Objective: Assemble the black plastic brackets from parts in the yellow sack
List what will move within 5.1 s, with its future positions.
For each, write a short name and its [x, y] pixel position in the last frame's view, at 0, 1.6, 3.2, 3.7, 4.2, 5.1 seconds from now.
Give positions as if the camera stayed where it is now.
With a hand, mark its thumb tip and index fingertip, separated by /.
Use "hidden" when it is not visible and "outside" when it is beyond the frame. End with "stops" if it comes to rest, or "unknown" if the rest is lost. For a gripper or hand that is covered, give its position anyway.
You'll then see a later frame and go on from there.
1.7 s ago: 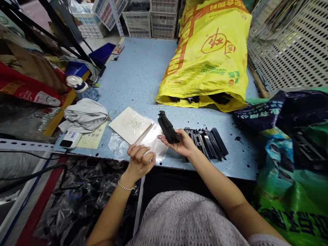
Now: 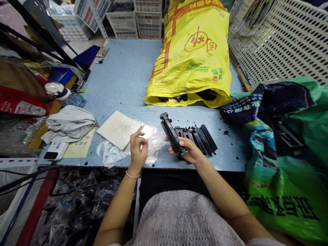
black plastic bracket: [181, 137] [173, 132] [116, 188] hidden hidden hidden
black plastic bracket: [191, 139] [191, 139] [191, 139] [189, 144] [175, 135] [163, 154]
right hand: [179, 141]/[169, 139] [177, 123]/[172, 124] [157, 150]/[154, 145] [195, 138]/[183, 138] [184, 129]/[177, 124] [171, 157]/[169, 163]

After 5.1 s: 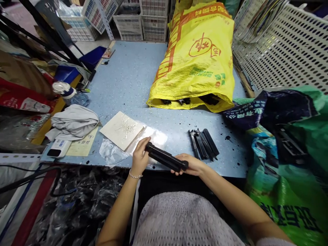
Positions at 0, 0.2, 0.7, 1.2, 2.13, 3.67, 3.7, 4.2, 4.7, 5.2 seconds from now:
black plastic bracket: [166, 157] [165, 154] [145, 154] hidden hidden hidden hidden hidden hidden hidden
black plastic bracket: [198, 145] [198, 145] [198, 145] [197, 146] [160, 138] hidden hidden hidden hidden hidden
black plastic bracket: [209, 144] [209, 144] [209, 144] [209, 144] [209, 144] [209, 144] [209, 144] [209, 144] [199, 146] [188, 134]
clear plastic bag: [153, 141] [152, 143] [148, 148] hidden hidden hidden hidden hidden hidden hidden
left hand: [148, 148]/[151, 137] [148, 156]/[150, 147] [156, 179]/[164, 165] [76, 173]/[62, 182] [152, 146]/[151, 147] [73, 173]/[70, 170] [73, 173]/[70, 170] [164, 160]/[161, 156] [159, 147]/[158, 151] [159, 145]/[165, 140]
right hand: [172, 159]/[170, 165] [170, 156]/[165, 159] [159, 166]/[154, 168] [203, 149]/[207, 150] [166, 148]/[163, 147] [158, 154]/[153, 147] [158, 154]/[153, 147] [165, 148]/[158, 141] [196, 142]/[190, 142] [185, 135]/[184, 132]

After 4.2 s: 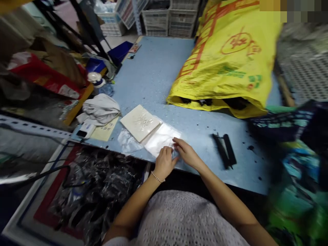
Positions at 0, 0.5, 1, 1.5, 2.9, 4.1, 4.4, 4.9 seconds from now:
black plastic bracket: [224, 150] [218, 151] [209, 137] [192, 143] hidden hidden hidden hidden
black plastic bracket: hidden hidden hidden hidden hidden hidden [183, 113] [197, 142]
black plastic bracket: hidden hidden hidden hidden hidden hidden [204, 107] [210, 110]
left hand: [178, 158]/[175, 154] [174, 145]/[172, 148] [174, 143]/[181, 139] [177, 145]/[182, 131] unknown
right hand: [180, 146]/[173, 139] [214, 147]/[208, 145] [206, 137]/[205, 133] [191, 143]/[190, 135] [170, 155]/[168, 154] [201, 103]/[205, 97] [204, 118]/[208, 106] [217, 132]/[207, 122]

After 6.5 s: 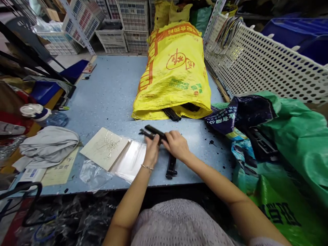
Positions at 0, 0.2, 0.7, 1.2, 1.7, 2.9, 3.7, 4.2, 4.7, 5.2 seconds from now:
black plastic bracket: [155, 134] [156, 145] [158, 147] [167, 158] [182, 160] stops
black plastic bracket: [172, 114] [172, 114] [172, 114] [167, 112] [159, 139] [169, 158] [173, 158] stops
black plastic bracket: hidden hidden hidden hidden hidden [191, 116] [160, 145] [161, 146] [174, 123] [156, 113]
left hand: [158, 137]/[153, 132] [156, 137]/[160, 138] [156, 139]/[161, 141] [166, 144]/[158, 134] [161, 138]/[161, 137] [167, 147]/[163, 137] [162, 141]/[162, 139] [161, 140]/[161, 139] [165, 157]/[172, 145] [158, 121]/[151, 114]
right hand: [163, 140]/[165, 135] [164, 142]/[162, 138] [162, 156]/[165, 162] [173, 120]/[174, 117] [163, 127]/[163, 129] [195, 112]/[196, 113] [164, 130]/[166, 141] [165, 164]/[165, 164] [174, 143]/[176, 150] [171, 126]/[170, 125]

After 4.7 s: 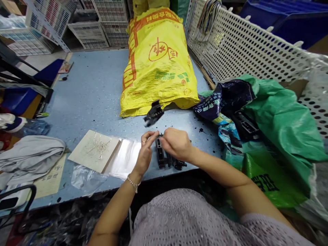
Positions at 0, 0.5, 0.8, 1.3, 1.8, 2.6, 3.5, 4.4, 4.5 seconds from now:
black plastic bracket: [153, 113] [143, 108] [143, 122] [156, 149] [157, 149] [157, 144] stops
black plastic bracket: hidden hidden hidden hidden hidden [146, 156] [141, 156] [155, 173] [156, 179]
left hand: [154, 149]/[161, 137] [148, 116]/[139, 109] [149, 129]/[141, 119] [157, 154]/[151, 143] [163, 159]/[155, 147] [139, 143]/[154, 143] [139, 151]/[145, 145] [153, 153]/[166, 164] [151, 155]/[165, 166]
right hand: [160, 134]/[164, 141] [161, 119]/[160, 119] [178, 105]/[175, 104] [180, 87]/[186, 83] unknown

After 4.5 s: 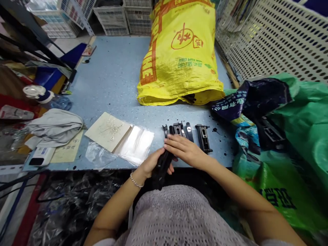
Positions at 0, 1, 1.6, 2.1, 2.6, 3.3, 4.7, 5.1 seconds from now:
black plastic bracket: [177, 131] [177, 131] [177, 131] [177, 131] [177, 131] [177, 131] [177, 131] [163, 136]
black plastic bracket: [168, 131] [168, 131] [168, 131] [166, 140] [153, 135] [141, 145] [61, 226] hidden
black plastic bracket: [162, 167] [146, 152] [97, 180] hidden hidden hidden hidden hidden
clear plastic bag: hidden [136, 146] [98, 178] hidden hidden hidden hidden hidden
clear plastic bag: hidden hidden hidden hidden [140, 146] [132, 145] [85, 218] hidden
left hand: [161, 144]/[172, 157] [128, 149]/[129, 137] [103, 205]/[107, 192] [80, 187]/[77, 192] [139, 142]/[140, 144] [138, 155]/[140, 143] [66, 221]/[71, 213] unknown
right hand: [178, 149]/[168, 145] [148, 160]/[148, 163] [147, 165]/[141, 161] [168, 131]/[165, 133] [158, 141]/[153, 137] [147, 153]/[149, 131] [167, 148]/[156, 145] [172, 128]/[162, 127]

